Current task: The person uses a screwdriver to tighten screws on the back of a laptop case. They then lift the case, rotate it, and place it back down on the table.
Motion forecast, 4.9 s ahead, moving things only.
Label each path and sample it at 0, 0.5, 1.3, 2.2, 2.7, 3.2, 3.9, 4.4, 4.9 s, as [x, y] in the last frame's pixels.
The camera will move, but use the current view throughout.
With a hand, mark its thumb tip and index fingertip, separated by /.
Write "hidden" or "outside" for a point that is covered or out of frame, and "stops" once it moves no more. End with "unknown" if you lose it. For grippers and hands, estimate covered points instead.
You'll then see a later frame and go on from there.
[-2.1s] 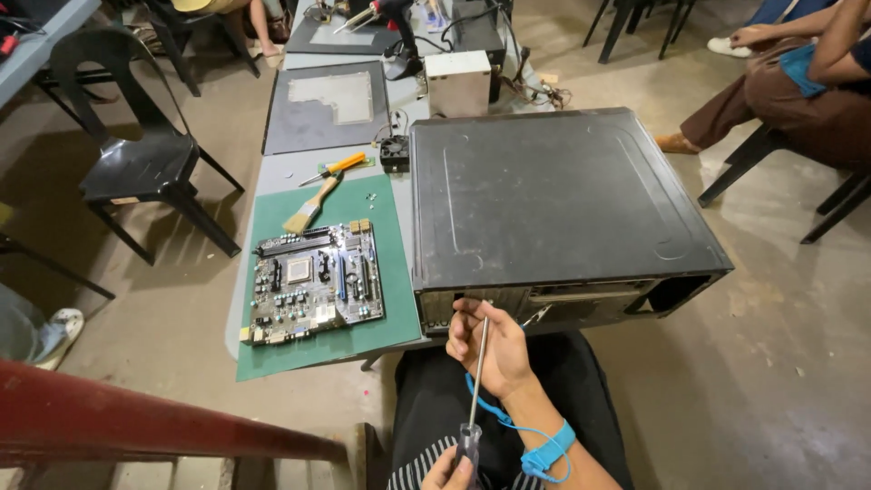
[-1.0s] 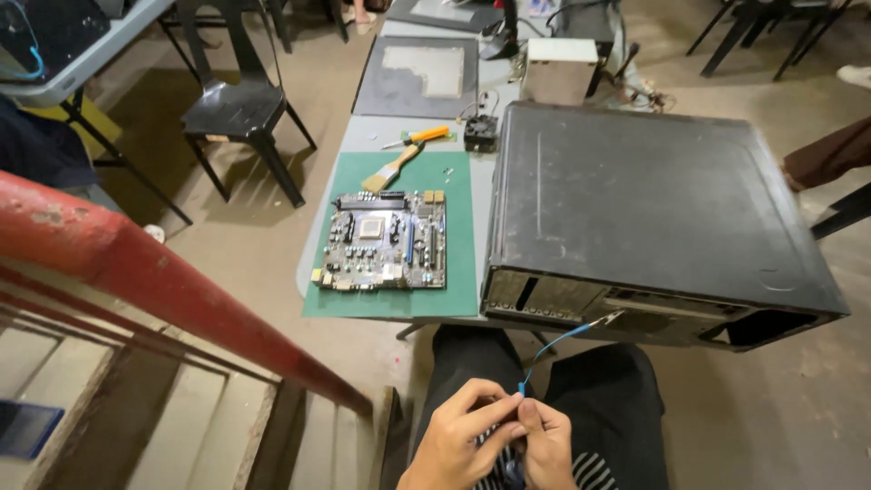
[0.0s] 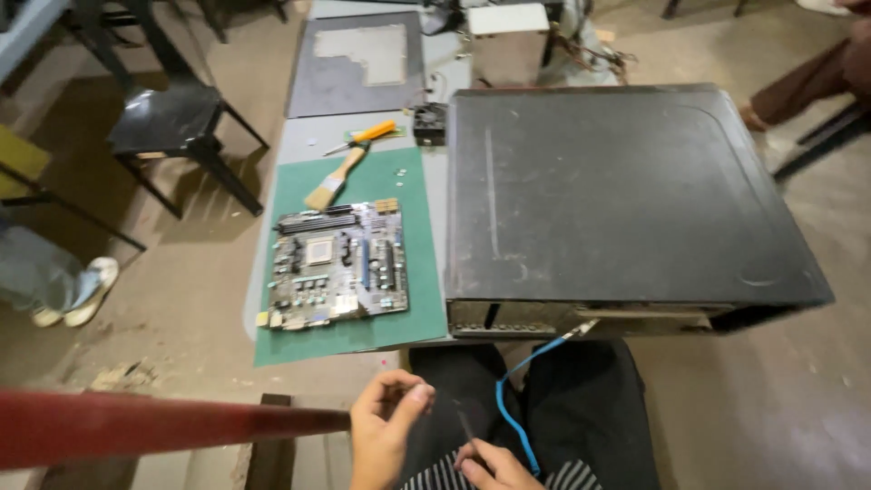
long screwdriver with black and clear handle: [476, 456] [594, 464] outside [776, 481] outside [634, 479] [520, 410] [544, 407] [535, 386]
alligator clip on blue grounding cord: [578, 331] [578, 331] [578, 331] [578, 331] [578, 331] [578, 331] [497, 405] [503, 397] [522, 349]
left hand: [423, 391]/[419, 386] [482, 369]/[490, 376] [805, 360]/[749, 357] [805, 344]/[750, 338] [511, 403]/[515, 421] [459, 405]/[457, 399] [475, 396]/[473, 396] [497, 399]/[495, 384] [485, 370]/[489, 366]
right hand: [461, 455]/[459, 466] [602, 443]/[576, 436] outside outside outside [570, 465]/outside [504, 408]/[502, 386] [510, 405]/[505, 397] [523, 358]/[532, 348]

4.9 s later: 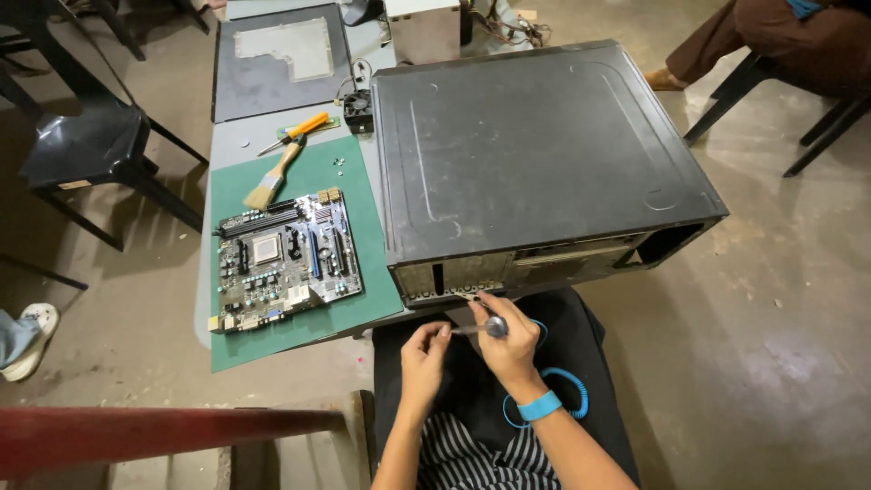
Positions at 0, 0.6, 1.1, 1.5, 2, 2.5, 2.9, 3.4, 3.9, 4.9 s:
long screwdriver with black and clear handle: [487, 328] [467, 305] [463, 300] [576, 373] [679, 400] [694, 369] [701, 367] [727, 367] [747, 361] [755, 357]
alligator clip on blue grounding cord: [471, 297] [446, 285] [438, 292] [455, 289] stops
left hand: [446, 330]/[450, 326] [477, 358]/[479, 362] [475, 361]/[478, 360] [473, 349]/[481, 354] [688, 276]/[696, 292] [675, 238]/[684, 253] [672, 235]/[683, 251] [685, 262]/[669, 275] [611, 180]/[603, 185] [654, 231]/[686, 194]
right hand: [473, 305]/[480, 294] [459, 291]/[459, 285] [445, 296]/[456, 285] [533, 369]/[543, 379] [676, 426]/[651, 399] [710, 415]/[679, 382] [722, 412]/[697, 390] [769, 415]/[729, 386] [785, 419]/[771, 394] [815, 414]/[795, 402]

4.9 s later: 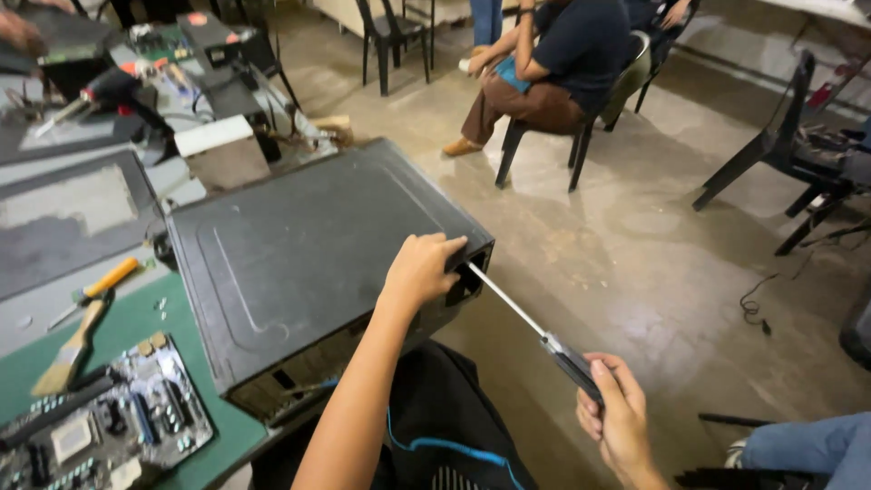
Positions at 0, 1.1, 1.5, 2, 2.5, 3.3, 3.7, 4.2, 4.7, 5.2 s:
left hand: [454, 273]/[464, 238] [456, 273]/[465, 242] [459, 269]/[464, 242] [460, 261]/[454, 252] stops
right hand: [596, 367]/[585, 364] [567, 393]/[591, 366] [592, 358]/[573, 380] [576, 380]/[597, 382] [553, 387]/[564, 375] [570, 370]/[588, 348] [562, 383]/[583, 364] [592, 345]/[570, 349] [582, 354]/[576, 365] [577, 369]/[593, 347]

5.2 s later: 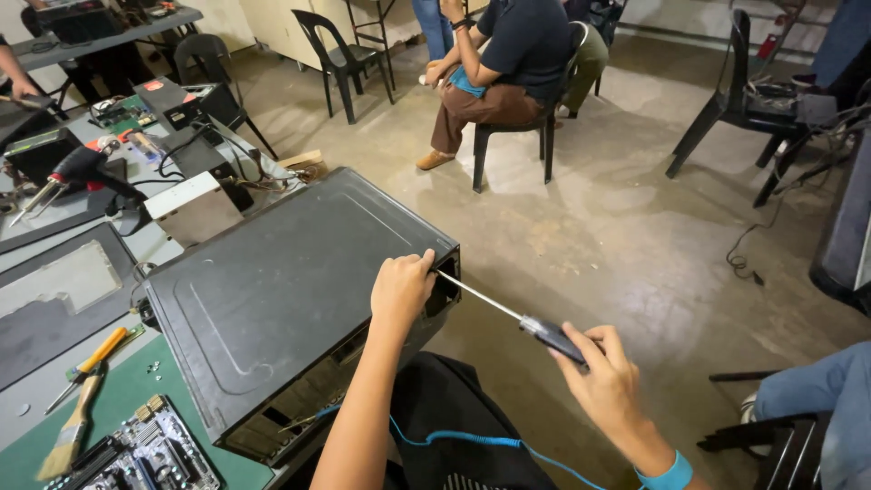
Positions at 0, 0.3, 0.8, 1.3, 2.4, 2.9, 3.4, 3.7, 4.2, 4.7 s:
right hand: [557, 352]/[567, 327] [575, 306]/[558, 314] [553, 348]/[558, 343] [549, 346]/[560, 328] [547, 371]/[564, 346] [566, 331]/[547, 360] [569, 322]/[568, 317] [571, 354]/[576, 325] [567, 325]/[571, 356] [566, 320]/[571, 307]

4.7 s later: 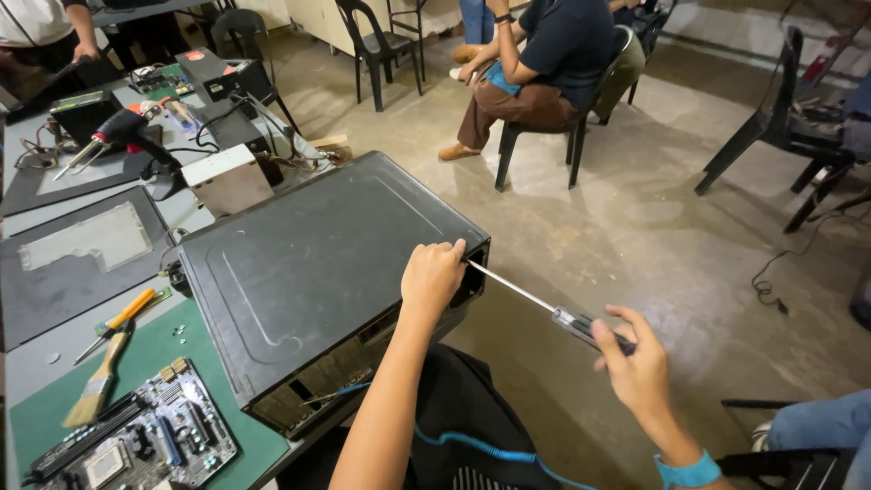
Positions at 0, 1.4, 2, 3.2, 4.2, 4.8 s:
long screwdriver with black and clear handle: [561, 316] [565, 314] [558, 329] [570, 320] [558, 334] [553, 333]
left hand: [454, 260]/[455, 256] [462, 264]/[462, 244] [465, 266]/[462, 247] [468, 268]/[451, 244] [458, 272]/[444, 245] [441, 244]/[438, 253]
right hand: [599, 326]/[604, 314] [603, 324]/[606, 355] [588, 370]/[605, 347] [613, 346]/[616, 334] [599, 366]/[606, 354] [588, 368]/[601, 357]

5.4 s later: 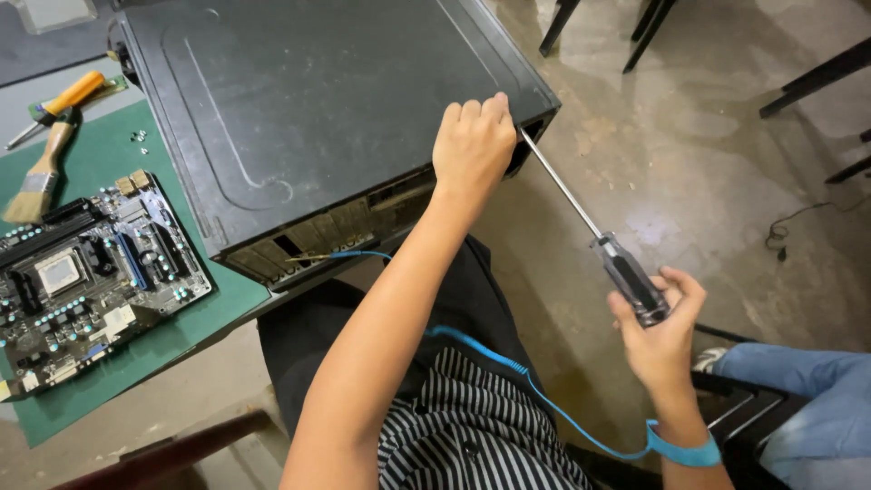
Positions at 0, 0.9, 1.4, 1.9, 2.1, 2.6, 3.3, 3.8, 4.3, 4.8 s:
long screwdriver with black and clear handle: [604, 244] [608, 241] [607, 237] [609, 239] [607, 243] [606, 253] [595, 258] [610, 248] [601, 280] [616, 273]
left hand: [498, 99]/[494, 122] [498, 100]/[494, 118] [497, 102]/[496, 126] [497, 104]/[497, 123] [495, 103]/[495, 127] [498, 110]/[498, 145] [497, 112]/[497, 131] [501, 111]/[503, 118] [540, 144]/[521, 118] [529, 149]/[526, 120]
right hand: [616, 298]/[669, 275] [629, 291]/[645, 259] [662, 258]/[638, 263] [668, 258]/[642, 280] [613, 302]/[650, 272] [656, 282]/[608, 313] [631, 277]/[605, 306] [671, 278]/[624, 313] [610, 334]/[654, 323] [625, 325]/[663, 319]

